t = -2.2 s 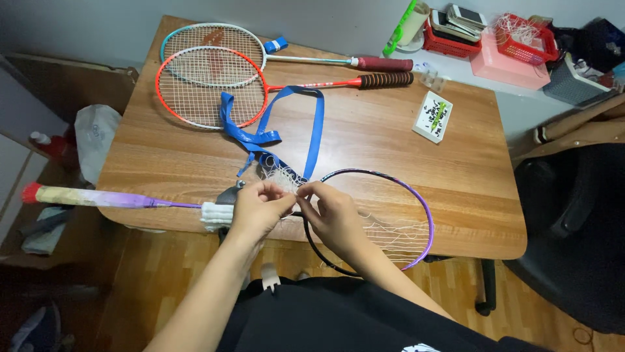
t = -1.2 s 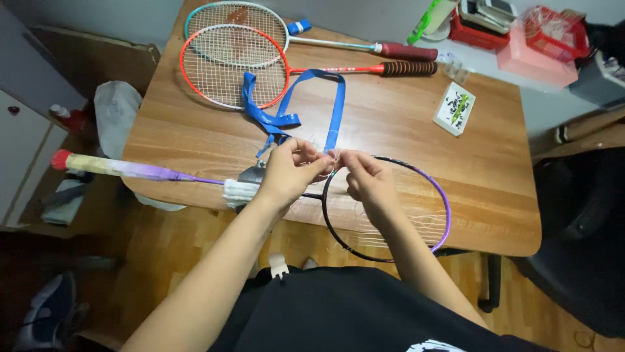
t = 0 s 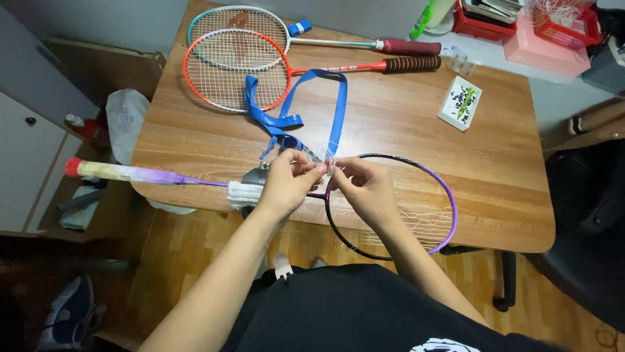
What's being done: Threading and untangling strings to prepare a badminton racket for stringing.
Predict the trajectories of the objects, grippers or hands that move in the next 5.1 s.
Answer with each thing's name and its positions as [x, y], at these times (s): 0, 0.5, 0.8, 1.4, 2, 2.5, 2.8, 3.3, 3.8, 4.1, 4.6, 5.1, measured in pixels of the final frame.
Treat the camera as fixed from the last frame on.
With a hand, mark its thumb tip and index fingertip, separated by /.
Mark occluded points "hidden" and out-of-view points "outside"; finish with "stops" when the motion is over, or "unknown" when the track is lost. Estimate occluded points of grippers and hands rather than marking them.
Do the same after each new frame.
tangled white racket string: [320, 166] [320, 171] [321, 170] [319, 170] [330, 173] [303, 144] [331, 160] [330, 147] [322, 149] [315, 148] [315, 153] [334, 162]
left hand: [321, 168]/[308, 166] [320, 167]/[307, 165] [321, 168]/[308, 167] [331, 165]/[308, 148] [321, 158]/[319, 163] [247, 117]/[242, 98] [331, 171]/[324, 178] [326, 145]/[329, 144] [309, 146]/[320, 141] [303, 148]/[316, 141] [302, 148]/[316, 145] [315, 163]/[326, 155]
right hand: [333, 171]/[329, 166] [331, 180]/[328, 177] [329, 177]/[329, 174] [334, 168]/[333, 167] [349, 159]/[346, 172] [354, 156]/[349, 161] [342, 156]/[333, 156] [343, 139]/[336, 140] [375, 139]/[368, 141] [400, 141]/[387, 143] [404, 137]/[389, 162] [379, 153]/[396, 154]

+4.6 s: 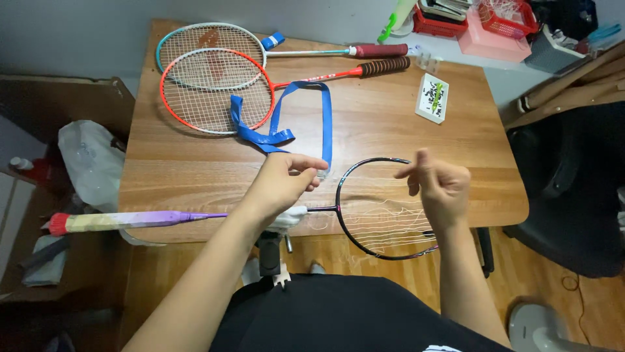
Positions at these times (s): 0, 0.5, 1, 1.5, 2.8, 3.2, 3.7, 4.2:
tangled white racket string: [330, 176] [346, 181] [355, 184] [359, 178] [362, 185] [365, 179] [366, 180] [364, 186]
left hand: [315, 172]/[327, 167] [330, 185]/[337, 175] [325, 203]/[345, 193] [345, 166]/[357, 186] [357, 183]/[365, 183] [357, 181]/[362, 182] [361, 185]/[367, 184] [363, 191]/[364, 190]
right hand: [418, 155]/[402, 177] [389, 169]/[404, 168] [389, 167]/[402, 167] [384, 167]/[394, 164] [387, 171]/[382, 184] [387, 186]/[374, 191] [387, 180]/[378, 188] [379, 186]/[374, 192]

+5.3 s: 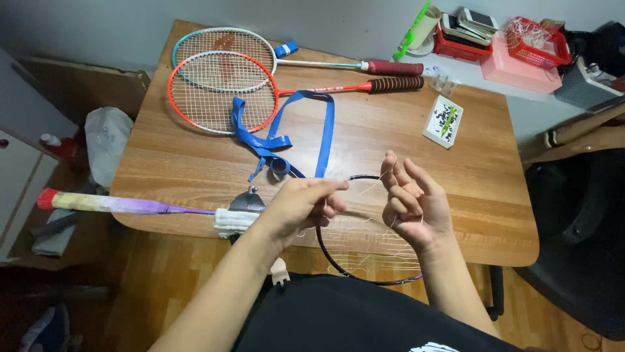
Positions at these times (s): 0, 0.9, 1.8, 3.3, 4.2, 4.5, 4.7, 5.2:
tangled white racket string: [352, 194] [344, 170] [345, 154] [345, 176] [344, 169] stops
left hand: [338, 182]/[344, 192] [323, 131]/[350, 115] [328, 178]/[332, 164] [332, 181]/[330, 179] [336, 173]/[332, 170] [338, 171]/[335, 169] [328, 161]/[336, 160] [332, 165]/[337, 164]
right hand: [411, 161]/[393, 155] [405, 165]/[380, 159] [356, 137]/[348, 145] [341, 175]/[343, 173] [342, 173]/[343, 170] [349, 171]/[347, 173] [350, 170]/[347, 168] [348, 167]/[344, 164]

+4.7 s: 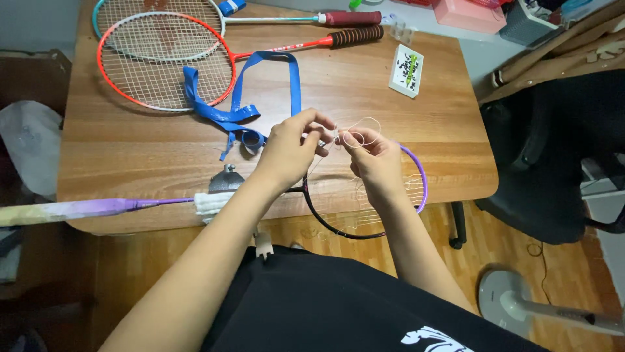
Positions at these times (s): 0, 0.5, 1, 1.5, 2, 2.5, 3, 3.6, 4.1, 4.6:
tangled white racket string: [348, 135] [344, 135] [345, 137] [349, 133] [339, 134] [341, 131] [336, 128] [333, 129] [329, 144] [329, 138]
left hand: [322, 130]/[329, 127] [328, 133]/[331, 132] [333, 135]/[332, 137] [336, 137]/[326, 133] [329, 143]/[314, 139] [326, 143]/[315, 137] [325, 133]/[318, 131] [325, 136]/[309, 124] [321, 147]/[308, 137] [321, 138]/[307, 134]
right hand: [345, 136]/[340, 135] [343, 134]/[337, 131] [343, 137]/[337, 134] [341, 133]/[336, 131] [331, 134]/[329, 137] [336, 133]/[331, 135] [334, 130]/[328, 129] [329, 131]/[323, 130] [321, 140]/[322, 141] [329, 135]/[325, 137]

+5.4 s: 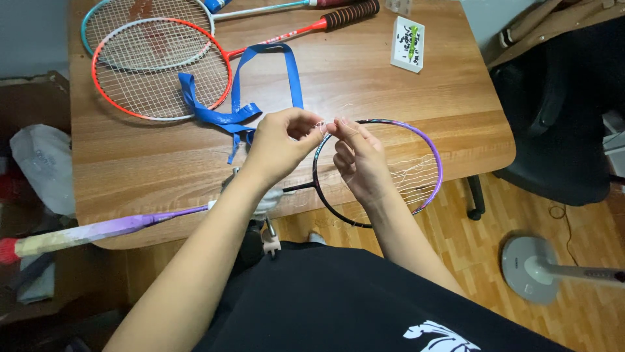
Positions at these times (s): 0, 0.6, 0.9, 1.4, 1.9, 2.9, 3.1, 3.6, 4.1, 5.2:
tangled white racket string: [324, 128] [332, 135] [328, 138] [330, 142] [331, 138] [330, 145] [319, 140] [314, 137] [309, 149] [271, 142]
left hand: [325, 130]/[320, 124] [320, 128]/[322, 127] [319, 131]/[319, 131] [317, 135]/[317, 138] [317, 132]/[316, 137] [316, 144]/[312, 148] [311, 141]/[309, 142] [308, 131]/[307, 140] [305, 121]/[296, 108] [264, 27]/outside
right hand: [343, 122]/[336, 124] [337, 128]/[335, 126] [324, 137]/[324, 131] [325, 136]/[323, 136] [325, 132]/[326, 137] [327, 140]/[328, 143] [328, 131]/[321, 140] [329, 116]/[323, 124] [352, 126]/[333, 119] [289, 125]/[279, 136]

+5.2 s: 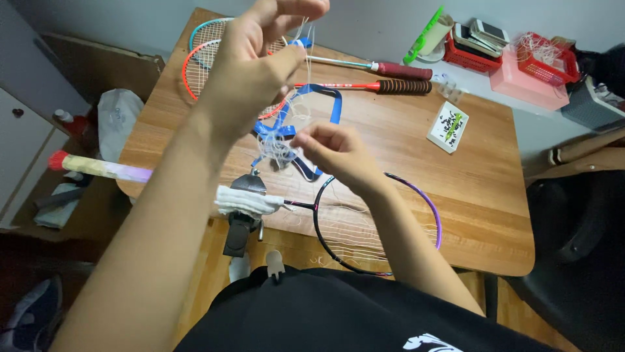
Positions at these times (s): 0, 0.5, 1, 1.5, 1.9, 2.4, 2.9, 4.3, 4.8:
tangled white racket string: [283, 137] [304, 91] [313, 125] [327, 103] [338, 134] [350, 125] [318, 124] [392, 100] [339, 106]
left hand: [298, 51]/[315, 9] outside/[199, 30] [294, 137]/[280, 109] [321, 117]/[330, 121] [326, 143]/[320, 144] [236, 102]/[243, 101] [222, 107]/[225, 102] [313, 104]/[331, 111] [180, 41]/[205, 36]
right hand: [304, 135]/[295, 143] [338, 132]/[330, 139] [345, 122]/[330, 128] [344, 135]/[332, 132] [366, 128]/[358, 130] [433, 122]/[428, 130] [462, 116]/[432, 124] [417, 107]/[410, 113] [502, 149]/[515, 152]

